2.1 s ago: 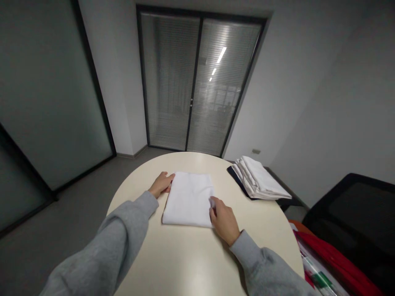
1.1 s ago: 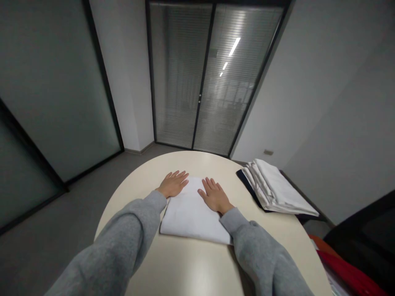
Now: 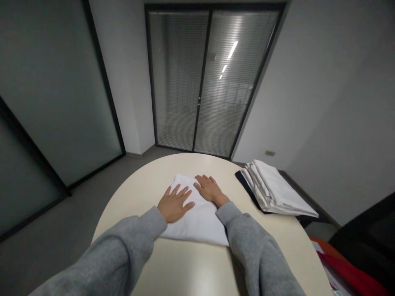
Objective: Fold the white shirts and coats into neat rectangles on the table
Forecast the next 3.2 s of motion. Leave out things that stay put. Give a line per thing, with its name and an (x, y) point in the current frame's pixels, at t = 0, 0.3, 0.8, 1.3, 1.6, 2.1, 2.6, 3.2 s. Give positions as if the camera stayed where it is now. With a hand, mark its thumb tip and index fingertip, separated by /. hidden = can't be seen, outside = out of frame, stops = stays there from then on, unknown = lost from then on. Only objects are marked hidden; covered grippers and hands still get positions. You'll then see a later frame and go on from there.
white button-up coat: (195, 212) (191, 209) (191, 213) (191, 209) (192, 198) (185, 224) (187, 224) (187, 231)
left hand: (194, 202)/(194, 191) (184, 179)/(181, 172) (180, 185)/(183, 182) (183, 178)/(186, 175) (182, 172)/(185, 163) (162, 218)/(173, 214) (173, 224)/(179, 221) (175, 255)/(184, 251)
right hand: (196, 184)/(196, 177) (198, 181)/(202, 179) (207, 191)/(208, 185) (210, 190)/(207, 184) (212, 182)/(209, 178) (215, 231)/(204, 228) (215, 232)/(199, 219) (219, 240)/(206, 239)

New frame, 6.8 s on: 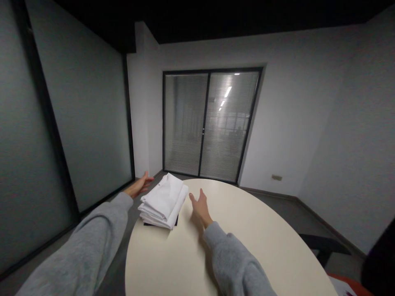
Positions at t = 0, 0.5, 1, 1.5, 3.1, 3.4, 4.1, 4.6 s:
white button-up coat: (165, 195) (165, 195) (165, 195) (163, 196) (217, 233) (216, 239) (210, 234) (216, 226)
left hand: (152, 170)/(155, 177) (224, 236)/(222, 217) unknown
right hand: (191, 195)/(200, 190) (216, 239)/(216, 224) (216, 239)/(215, 224) (217, 239)/(214, 225) (227, 227)/(233, 215) (235, 232)/(235, 216) (221, 247)/(220, 224) (215, 257)/(215, 230)

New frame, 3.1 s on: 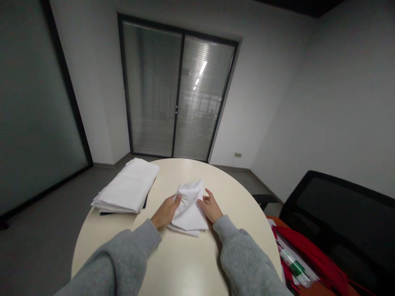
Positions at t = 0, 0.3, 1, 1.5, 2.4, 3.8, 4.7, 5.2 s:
white button-up coat: (188, 207) (188, 211) (182, 208) (188, 201) (191, 203) (195, 231) stops
right hand: (198, 200)/(204, 188) (205, 202)/(206, 189) (192, 218)/(192, 198) (186, 228)/(187, 204) (209, 195)/(207, 196) (198, 210)/(198, 197) (189, 216)/(190, 208) (197, 211)/(199, 210)

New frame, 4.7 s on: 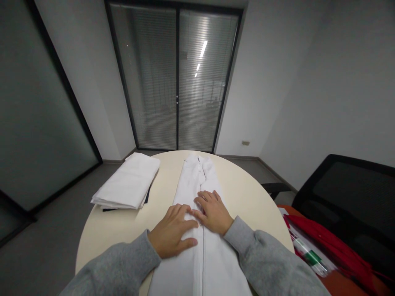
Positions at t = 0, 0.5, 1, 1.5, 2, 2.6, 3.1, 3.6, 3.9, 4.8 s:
white button-up coat: (199, 228) (197, 229) (195, 222) (196, 225) (200, 215) stops
left hand: (196, 244)/(197, 228) (173, 214)/(172, 218) (190, 268)/(197, 233) (180, 267)/(187, 236) (212, 182)/(207, 173) (196, 180)/(192, 173) (191, 175)/(193, 176) (176, 162)/(190, 171) (176, 161)/(187, 171) (197, 175)/(196, 173)
right hand: (192, 210)/(194, 202) (201, 205)/(203, 204) (217, 197)/(211, 196) (244, 192)/(240, 184) (205, 190)/(205, 181) (205, 190)/(205, 181) (199, 196)/(197, 190) (179, 218)/(178, 216) (189, 204)/(187, 204) (247, 168)/(248, 167)

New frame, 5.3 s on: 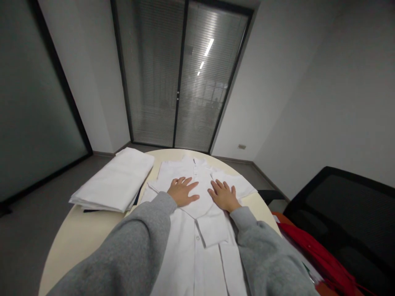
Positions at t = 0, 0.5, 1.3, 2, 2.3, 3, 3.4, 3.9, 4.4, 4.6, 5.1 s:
white button-up coat: (194, 224) (194, 224) (195, 224) (191, 226) (191, 226) (191, 227) (188, 230) (189, 228) (192, 225) (192, 225) (191, 230)
left hand: (198, 196)/(197, 183) (192, 187)/(193, 189) (194, 189)/(196, 186) (96, 131)/(83, 122) (91, 130)/(80, 120) (82, 126)/(83, 120) (109, 115)/(128, 111) (182, 166)/(183, 165) (188, 182)/(183, 170) (209, 206)/(205, 171) (123, 138)/(108, 114)
right hand: (211, 189)/(212, 182) (228, 186)/(234, 181) (209, 192)/(207, 184) (209, 193)/(208, 185) unknown

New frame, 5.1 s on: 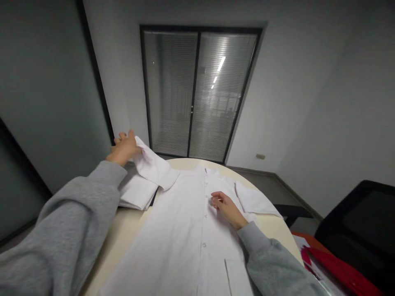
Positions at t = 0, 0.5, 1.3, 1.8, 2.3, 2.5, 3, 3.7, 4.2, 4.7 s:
left hand: (145, 149)/(136, 131) (203, 209)/(200, 195) unknown
right hand: (213, 199)/(211, 197) (208, 208)/(208, 198) (234, 194)/(237, 194) (247, 202)/(252, 203) (254, 201)/(261, 195) (251, 201)/(261, 199) (259, 197)/(260, 202) (263, 194)/(263, 192) (210, 209)/(201, 203) (206, 203)/(205, 192)

